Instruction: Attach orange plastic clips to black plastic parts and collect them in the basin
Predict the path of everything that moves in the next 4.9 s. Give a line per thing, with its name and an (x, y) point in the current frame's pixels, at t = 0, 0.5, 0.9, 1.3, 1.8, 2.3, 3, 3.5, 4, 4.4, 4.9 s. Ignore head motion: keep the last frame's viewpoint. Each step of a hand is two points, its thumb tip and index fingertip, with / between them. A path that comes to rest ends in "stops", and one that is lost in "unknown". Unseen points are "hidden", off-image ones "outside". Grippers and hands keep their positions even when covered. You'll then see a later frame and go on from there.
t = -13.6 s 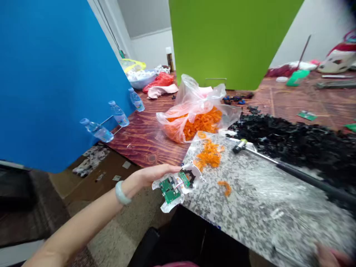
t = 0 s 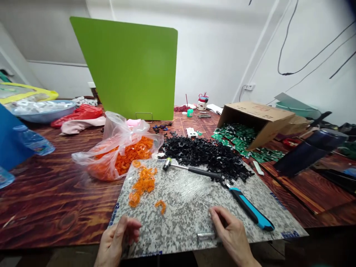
small black plastic part: hidden hidden hidden (184, 159) (156, 231) (150, 235) (162, 228) (170, 224) (166, 228) stops
thin clear plastic strip: hidden hidden hidden hidden hidden (195, 205) (183, 217) (170, 230) (162, 236) hidden hidden
left hand: (129, 218)/(139, 228) (130, 219)/(140, 229) (128, 220)/(140, 230) (129, 219)/(139, 226) (150, 226)/(159, 227) (142, 233)/(147, 237) unknown
right hand: (213, 212)/(210, 215) (183, 161)/(182, 163) (175, 155)/(176, 152) (181, 153)/(183, 160) (161, 223)/(157, 226) (200, 208)/(199, 209) (197, 206)/(200, 205) (179, 238)/(178, 244) (170, 243)/(170, 251) (169, 243)/(168, 251) (169, 245)/(167, 253)

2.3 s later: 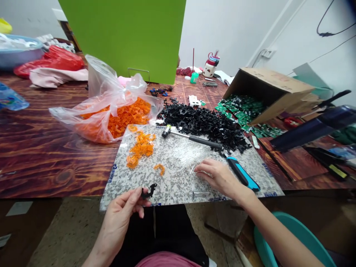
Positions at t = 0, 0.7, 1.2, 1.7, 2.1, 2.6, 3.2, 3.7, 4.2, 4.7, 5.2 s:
small black plastic part: (149, 192) (161, 187) (170, 184) (166, 187) (164, 188) (164, 189) (162, 187) (160, 190) (160, 197) (158, 205) (159, 207)
thin clear plastic strip: (193, 169) (182, 179) (171, 189) (162, 193) hidden hidden hidden hidden hidden hidden hidden
right hand: (198, 172)/(196, 173) (194, 170)/(198, 170) (179, 195)/(179, 201) (169, 199)/(169, 205) (169, 199)/(168, 205) (168, 200)/(167, 206) (165, 200)/(164, 205) (165, 198)/(166, 196) (172, 202)/(164, 202) (167, 209)/(168, 205) (167, 215)/(170, 215)

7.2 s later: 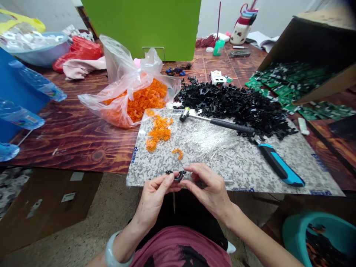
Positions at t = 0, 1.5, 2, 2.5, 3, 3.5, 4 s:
small black plastic part: (176, 176) (176, 168) (177, 168) (177, 172) (178, 178) (177, 179) (176, 176)
left hand: (177, 177)/(181, 177) (174, 170)/(179, 168) (175, 171)/(181, 170) (176, 174)/(180, 182) (176, 181)/(175, 197) (175, 174)/(181, 181) (175, 172)/(178, 183)
right hand: (185, 181)/(185, 172) (179, 180)/(177, 182) (180, 181)/(177, 184) (184, 179)/(184, 181) (185, 182)/(185, 186) (184, 187)/(188, 178) (183, 184)/(182, 182)

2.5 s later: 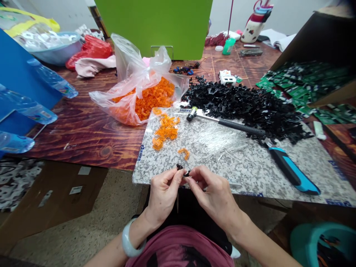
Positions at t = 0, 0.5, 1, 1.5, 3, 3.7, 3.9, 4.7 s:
small black plastic part: (183, 171) (184, 178) (184, 178) (183, 175) (183, 171) (168, 165) (166, 165) (167, 163)
curved orange plastic clip: (184, 153) (184, 153) (184, 153) (184, 153) (184, 153) (178, 149) (184, 157) (181, 170)
left hand: (183, 173)/(186, 182) (183, 181)/(181, 197) (182, 174)/(187, 180) (182, 172)/(184, 183) (177, 172)/(179, 185) (162, 162)/(169, 172) (159, 161)/(167, 171) (164, 164)/(168, 172)
right hand: (190, 179)/(190, 181) (191, 182)/(192, 186) (191, 187)/(195, 179) (189, 184)/(188, 182) (186, 162)/(184, 165) (183, 153)/(182, 154) (190, 160)/(189, 161) (186, 167)/(189, 169)

